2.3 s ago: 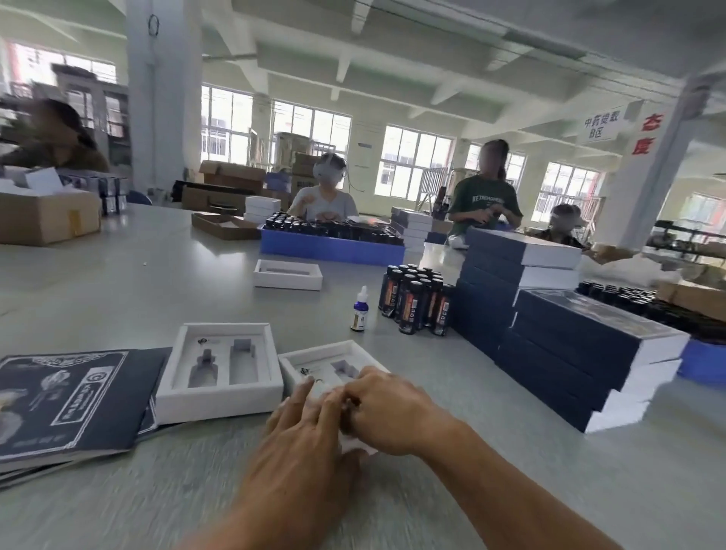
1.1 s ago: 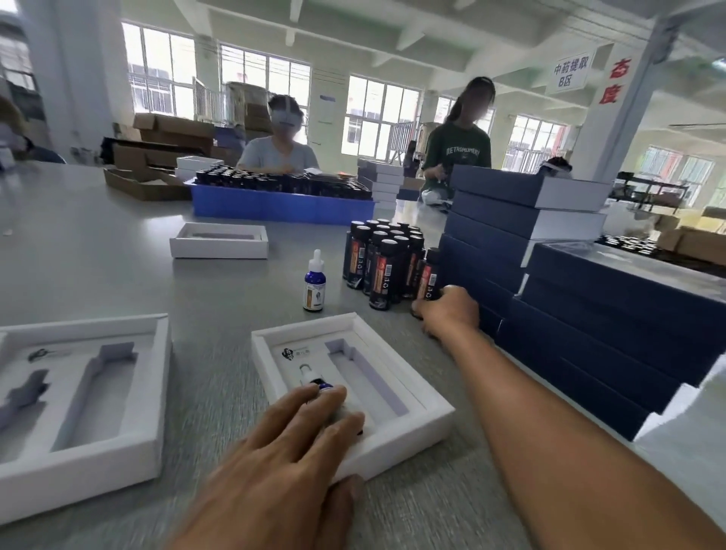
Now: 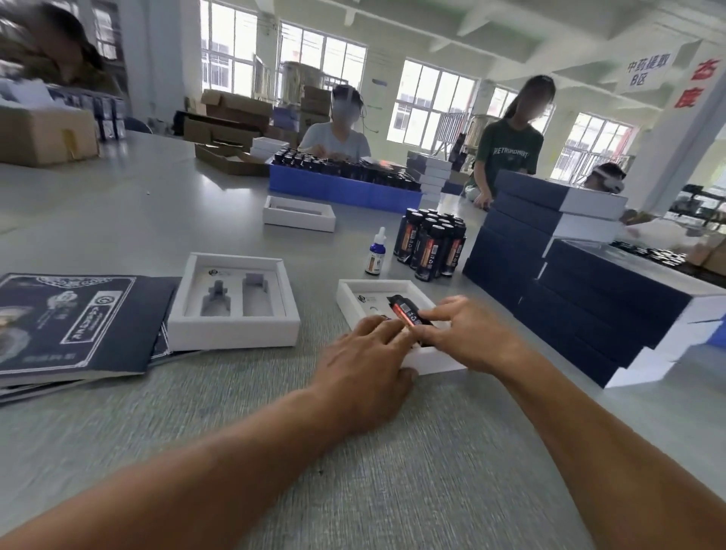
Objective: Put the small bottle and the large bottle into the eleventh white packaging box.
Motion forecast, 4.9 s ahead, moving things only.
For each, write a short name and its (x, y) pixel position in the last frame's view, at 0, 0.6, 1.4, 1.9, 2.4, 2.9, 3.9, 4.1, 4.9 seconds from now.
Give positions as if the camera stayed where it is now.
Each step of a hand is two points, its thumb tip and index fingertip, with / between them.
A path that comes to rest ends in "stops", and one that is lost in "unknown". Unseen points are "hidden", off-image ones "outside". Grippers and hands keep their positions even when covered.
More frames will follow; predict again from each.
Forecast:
white packaging tray: (395, 322) (411, 358) (406, 379) (364, 409) (397, 402) (410, 394) (447, 390) (442, 391) (420, 400)
small blue dropper bottle: hidden (401, 364) (404, 386) (376, 424) (417, 409) (428, 404) (462, 395) (457, 397) (427, 406)
large black bottle with orange label: (411, 316) (430, 346) (414, 359) (363, 389) (405, 386) (424, 384) (447, 374) (445, 377) (424, 387)
navy printed box sleeve: (74, 323) (74, 323) (74, 323) (72, 335) (213, 377) (232, 373) (245, 372) (246, 375) (234, 370)
white packaging tray: (235, 299) (245, 299) (283, 267) stops
left hand: (417, 366)/(420, 322) (303, 337)/(292, 296) (228, 261)/(232, 235) (102, 288)/(57, 270) (182, 322)/(132, 342) (174, 310)/(164, 285) (176, 331)/(168, 331) (180, 331)/(171, 334) (167, 326)/(158, 334)
right hand: (408, 325)/(412, 313) (431, 357)/(427, 338) (426, 394)/(415, 360) (399, 425)/(382, 370) (429, 400)/(453, 365) (448, 383)/(484, 418) (501, 366)/(508, 387) (495, 374)/(486, 357) (477, 392)/(463, 363)

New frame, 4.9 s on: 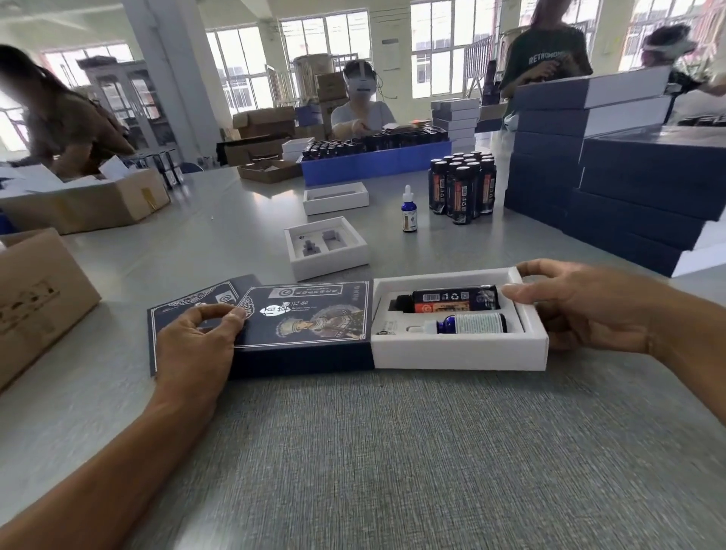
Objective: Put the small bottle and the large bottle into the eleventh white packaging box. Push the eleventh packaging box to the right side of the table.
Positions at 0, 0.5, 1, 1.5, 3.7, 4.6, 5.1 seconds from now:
white packaging tray: (459, 321) (474, 327) (491, 324) (458, 326) hidden hidden hidden
small blue dropper bottle: (467, 324) (486, 333) (501, 329) (447, 331) hidden hidden hidden
large black bottle with orange label: (447, 301) (459, 306) (471, 303) (438, 306) hidden hidden hidden
navy printed box sleeve: (301, 327) (306, 331) (344, 331) (360, 331) hidden (688, 122) (688, 122)
left hand: (245, 303)/(240, 310) (249, 306)/(245, 314) (308, 318)/(289, 286) (330, 326)/(312, 288) unknown
right hand: (506, 300)/(497, 281) (526, 305)/(507, 276) (522, 274)/(528, 300) (470, 291)/(462, 309) unknown

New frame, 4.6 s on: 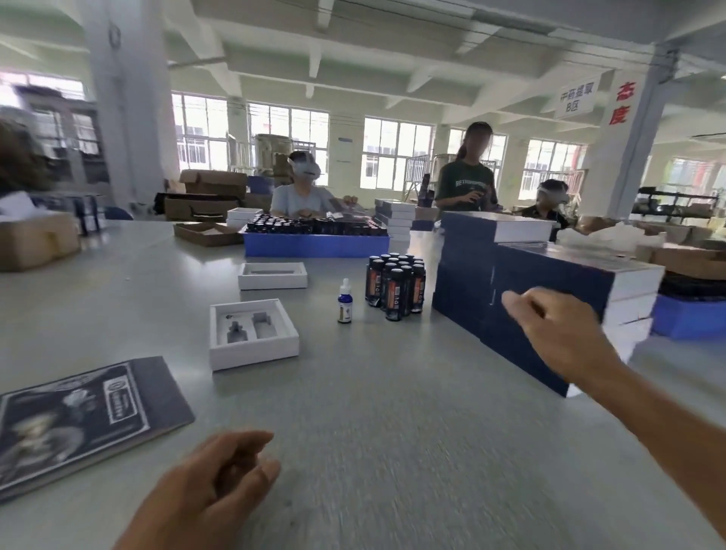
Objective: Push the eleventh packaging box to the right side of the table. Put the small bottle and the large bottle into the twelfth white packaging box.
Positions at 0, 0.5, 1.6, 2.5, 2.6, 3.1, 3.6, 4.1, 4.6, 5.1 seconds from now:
white packaging tray: (253, 332) (253, 327) (283, 340) (308, 393) (308, 393) (318, 396) (331, 404) (321, 403) stops
small blue dropper bottle: (345, 304) (345, 304) (379, 345) (398, 370) (400, 369) (406, 361) (366, 345) (314, 404) (312, 410) (315, 416)

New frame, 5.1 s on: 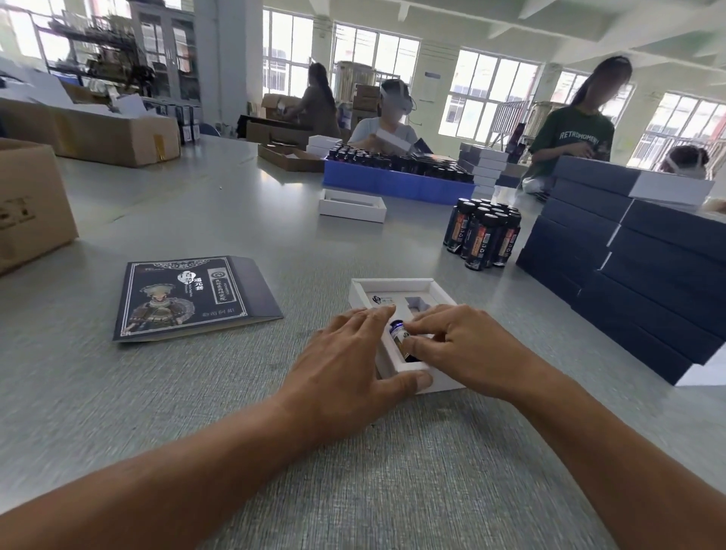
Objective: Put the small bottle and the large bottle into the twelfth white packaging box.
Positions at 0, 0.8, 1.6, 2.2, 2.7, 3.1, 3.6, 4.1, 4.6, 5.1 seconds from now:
white packaging tray: (411, 331) (407, 309) (413, 298) (411, 297) (408, 297) (406, 298) (396, 297) stops
small blue dropper bottle: (403, 338) (407, 326) (397, 305) (396, 305) (394, 305) (395, 310) (397, 313) (397, 316) (398, 317) hidden
large black bottle with orange label: hidden (496, 232) (483, 240) (481, 240) (480, 244) (473, 242) (414, 290) stops
left hand: (432, 377)/(394, 294) (423, 354)/(424, 293) (403, 348)/(419, 306) (415, 343)/(415, 317) (419, 343)/(413, 316) (417, 338)/(413, 300) (418, 340)/(414, 292) stops
right hand: (403, 336)/(393, 330) (434, 307)/(431, 289) (462, 252)/(488, 260) (465, 255)/(482, 264) (465, 258)/(484, 265) (453, 262)/(461, 266) (405, 294)/(414, 276) (415, 285)/(414, 291) (420, 290)/(418, 286) (414, 296)/(408, 292)

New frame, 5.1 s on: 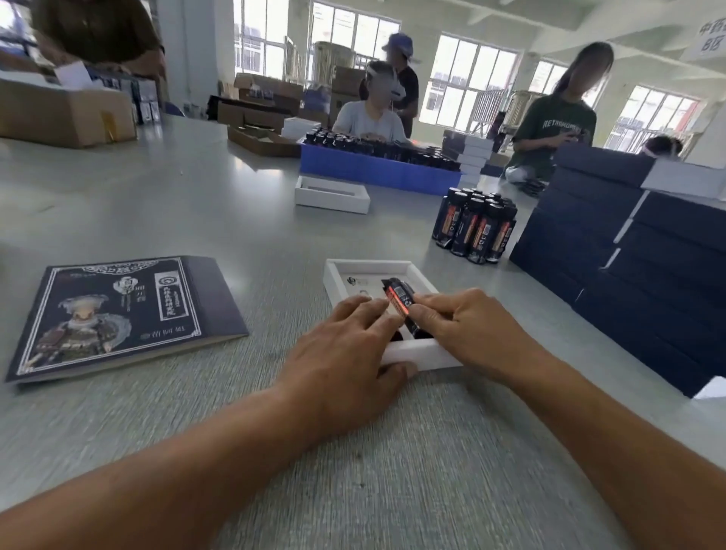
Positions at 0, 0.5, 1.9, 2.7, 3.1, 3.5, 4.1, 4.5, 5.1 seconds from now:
white packaging tray: (390, 311) (390, 315) (375, 341) (404, 338) (406, 334) (410, 326) (425, 324) (454, 336) (427, 323)
small blue dropper bottle: hidden hidden (389, 349) (426, 349) (429, 347) (428, 337) (442, 336) (474, 337) (447, 332)
large black bottle with orange label: (406, 306) (406, 308) (397, 319) (423, 318) (424, 315) (426, 307) (443, 309) (461, 317) (445, 308)
navy printed box sleeve: (123, 314) (123, 314) (154, 319) (235, 306) (252, 305) (284, 303) (288, 287) (264, 291) (248, 303)
left hand: (416, 361)/(405, 300) (417, 364)/(403, 309) (136, 277)/(100, 263) (192, 272)/(167, 259) (189, 256)/(181, 223) (231, 253)/(230, 233) (223, 251)/(221, 239) (180, 268)/(203, 249) (162, 275)/(180, 253)
right hand: (407, 305)/(399, 299) (407, 312)/(400, 312) (417, 331)/(404, 307) (456, 328)/(476, 297) (460, 325)/(477, 298) (460, 321)/(487, 301) (488, 339)/(501, 352) (516, 329)/(525, 342) (496, 324)/(502, 335)

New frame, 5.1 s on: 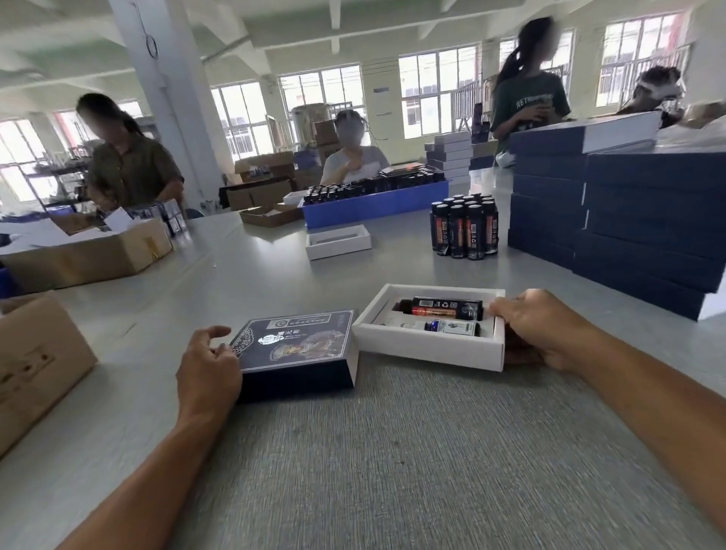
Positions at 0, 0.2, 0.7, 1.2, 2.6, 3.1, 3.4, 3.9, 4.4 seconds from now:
white packaging tray: (431, 325) (429, 331) (423, 344) (441, 342) (434, 339) (434, 339) (437, 338) (435, 338) (428, 338)
small blue dropper bottle: (449, 328) (447, 333) (433, 345) (451, 345) (443, 340) (435, 341) (435, 340) (430, 339) (417, 342)
large black bottle with orange label: (441, 308) (439, 312) (418, 326) (430, 325) (423, 323) (419, 323) (421, 323) (419, 322) (412, 323)
navy printed box sleeve: (293, 354) (292, 353) (291, 351) (302, 352) (321, 350) (331, 349) (336, 348) stops
left hand: (222, 351)/(230, 331) (220, 351)/(228, 331) (221, 347)/(228, 329) (230, 347)/(239, 332) (277, 338)/(274, 329) (295, 336)/(287, 328) (306, 336)/(293, 326) stops
right hand: (486, 309)/(494, 317) (480, 309)/(490, 315) (460, 319)/(471, 320) (474, 318)/(480, 317) (474, 308)/(477, 318) (469, 307)/(471, 321) (469, 308)/(469, 321) (467, 311)/(463, 321) (452, 318)/(444, 322)

